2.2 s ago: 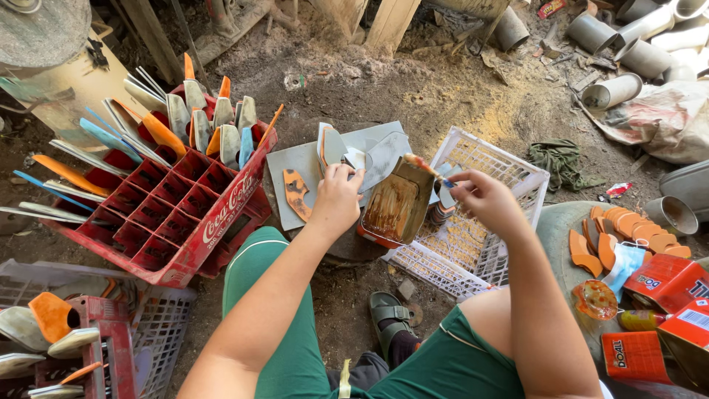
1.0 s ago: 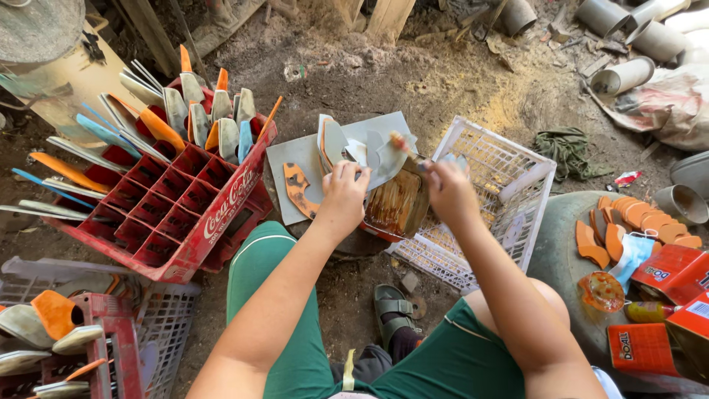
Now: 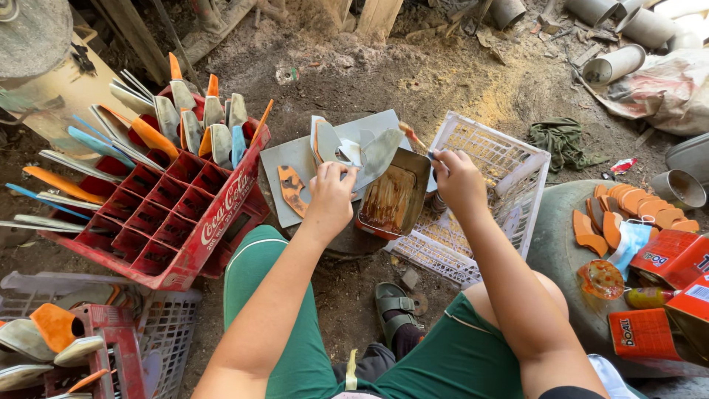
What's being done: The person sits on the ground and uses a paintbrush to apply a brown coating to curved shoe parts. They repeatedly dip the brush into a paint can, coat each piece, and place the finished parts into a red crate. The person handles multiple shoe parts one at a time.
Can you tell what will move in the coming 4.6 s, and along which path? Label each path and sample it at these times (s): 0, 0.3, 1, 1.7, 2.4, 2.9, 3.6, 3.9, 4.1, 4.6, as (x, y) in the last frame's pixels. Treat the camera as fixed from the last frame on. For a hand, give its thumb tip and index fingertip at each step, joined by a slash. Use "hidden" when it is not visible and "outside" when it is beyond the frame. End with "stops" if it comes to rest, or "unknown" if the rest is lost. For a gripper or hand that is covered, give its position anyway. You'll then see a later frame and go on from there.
small glue-coated brush: (421, 145) (411, 203) (410, 176) (390, 179) (418, 149) (391, 176) (402, 153) (419, 150) (423, 178) (398, 197)
grey curved shoe part: (378, 155) (373, 153) (371, 152) (374, 151) (382, 159) (371, 150) (371, 156) (374, 158) (371, 156) (349, 142)
left hand: (351, 194)/(356, 170) (350, 194)/(353, 170) (354, 193)/(354, 169) (352, 191)/(355, 167) (349, 195)/(360, 172) (350, 193)/(351, 169) (353, 195)/(349, 163) (353, 201)/(354, 175) (352, 197)/(351, 171) (344, 177)/(346, 165)
right hand: (434, 165)/(435, 160) (430, 205)/(424, 204) (430, 189)/(429, 180) (415, 184)/(409, 175) (423, 173)/(419, 165) (409, 192)/(405, 183) (414, 175)/(411, 168) (431, 167)/(427, 162) (446, 190)/(439, 184) (419, 207)/(417, 203)

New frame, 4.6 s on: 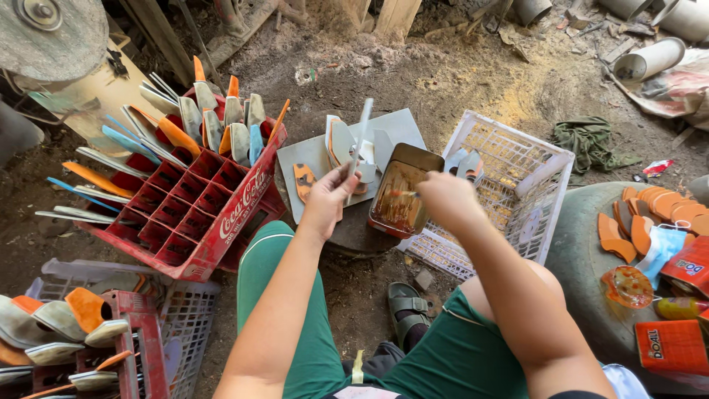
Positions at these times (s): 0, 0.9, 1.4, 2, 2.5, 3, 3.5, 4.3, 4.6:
small glue-coated brush: (410, 194) (435, 148) (398, 165) (425, 149) (391, 213) (434, 157) (421, 150) (423, 140) (428, 144)
grey curved shoe part: (360, 139) (375, 159) (373, 158) (363, 152) stops
left hand: (354, 174)/(358, 162) (353, 171)/(384, 168) (348, 170)/(378, 171) (335, 168)/(368, 164) (338, 170)/(371, 165) (339, 168)/(372, 164) (339, 166)/(372, 163) (335, 170)/(371, 165) (332, 169)/(369, 166)
right hand: (431, 205)/(429, 201) (434, 168)/(437, 161) (418, 173)/(419, 168) (436, 168)/(432, 168) (412, 219)/(413, 218) (444, 176)/(448, 162) (424, 169)/(427, 163) (422, 166)/(426, 161) (435, 165)/(439, 159)

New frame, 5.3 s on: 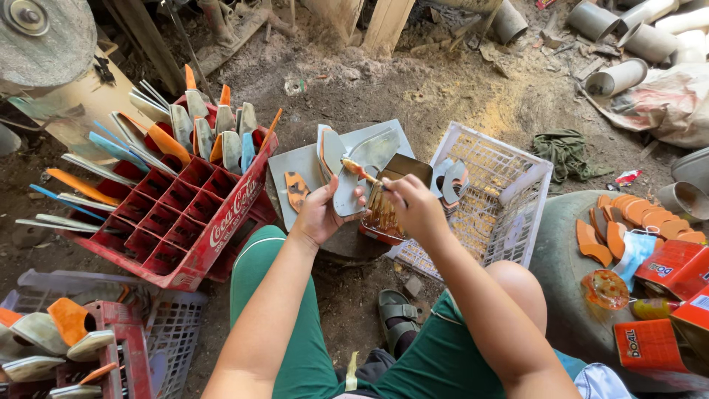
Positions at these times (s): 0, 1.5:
small glue-coated brush: (371, 180) (451, 130)
grey curved shoe part: (359, 163) (389, 140)
left hand: (331, 172)/(359, 175) (368, 197)/(347, 154)
right hand: (395, 184)/(395, 177) (431, 158)/(431, 160)

